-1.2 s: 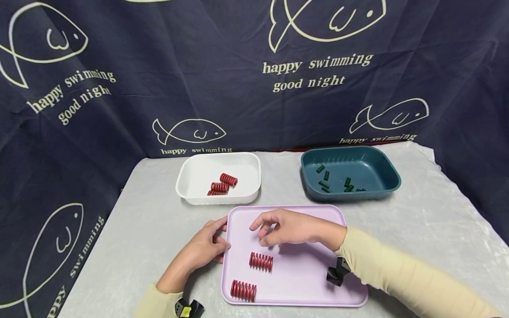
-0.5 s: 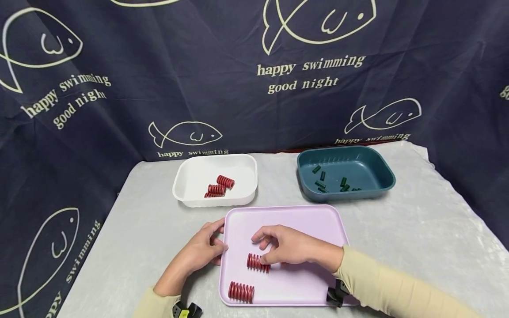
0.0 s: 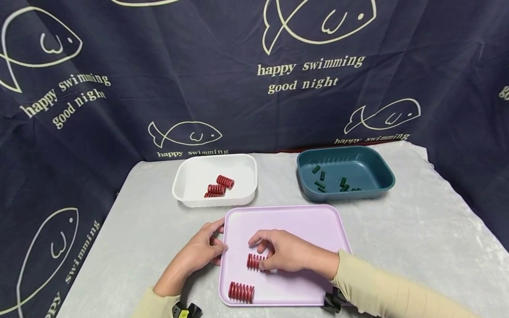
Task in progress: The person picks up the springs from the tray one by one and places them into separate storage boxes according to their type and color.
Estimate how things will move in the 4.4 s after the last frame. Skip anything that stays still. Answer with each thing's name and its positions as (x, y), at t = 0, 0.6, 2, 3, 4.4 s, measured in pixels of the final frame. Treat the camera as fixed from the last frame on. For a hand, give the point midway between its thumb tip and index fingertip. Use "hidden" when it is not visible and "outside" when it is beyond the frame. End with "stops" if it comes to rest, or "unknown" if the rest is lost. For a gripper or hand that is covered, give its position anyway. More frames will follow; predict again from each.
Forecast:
red coil spring: (258, 262) (258, 266) (221, 177) (198, 176) (192, 193)
right hand: (259, 260) (262, 269) (225, 175) (199, 175) (218, 180)

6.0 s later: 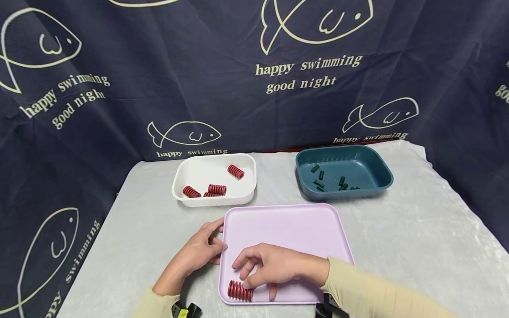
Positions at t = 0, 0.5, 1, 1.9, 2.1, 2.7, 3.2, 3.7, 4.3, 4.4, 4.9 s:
red coil spring: (240, 291) (239, 293) (242, 294) (244, 228) (241, 207) (226, 179) (218, 168) (214, 175) stops
right hand: (245, 281) (242, 292) (247, 297) (249, 224) (245, 203) (230, 175) (219, 166) (214, 173) (214, 177) stops

